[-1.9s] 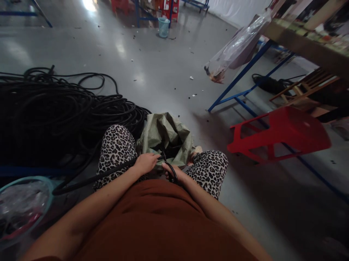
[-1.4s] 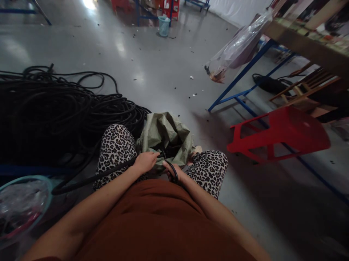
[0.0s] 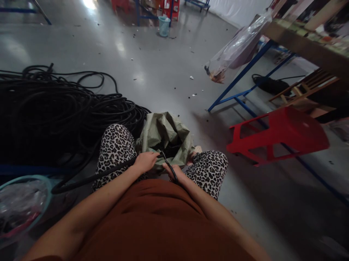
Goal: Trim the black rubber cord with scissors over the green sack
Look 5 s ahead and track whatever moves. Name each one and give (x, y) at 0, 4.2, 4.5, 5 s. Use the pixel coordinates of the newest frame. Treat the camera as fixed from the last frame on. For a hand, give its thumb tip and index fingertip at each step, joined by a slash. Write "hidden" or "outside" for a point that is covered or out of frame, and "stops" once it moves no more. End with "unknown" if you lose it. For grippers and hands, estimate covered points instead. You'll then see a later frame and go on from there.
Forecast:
right hand: (162, 164)/(167, 174) (163, 162)/(164, 169) stops

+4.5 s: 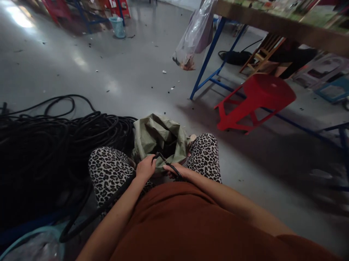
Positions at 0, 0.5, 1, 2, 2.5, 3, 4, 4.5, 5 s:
black rubber cord: (121, 191) (122, 189) (122, 189) (123, 187) (123, 188) (123, 188) (123, 187) (124, 186) (129, 180)

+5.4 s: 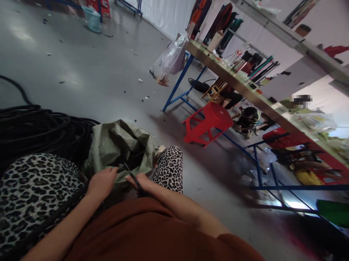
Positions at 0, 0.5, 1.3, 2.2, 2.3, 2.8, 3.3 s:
black rubber cord: (67, 207) (65, 208) (56, 218) (58, 217) stops

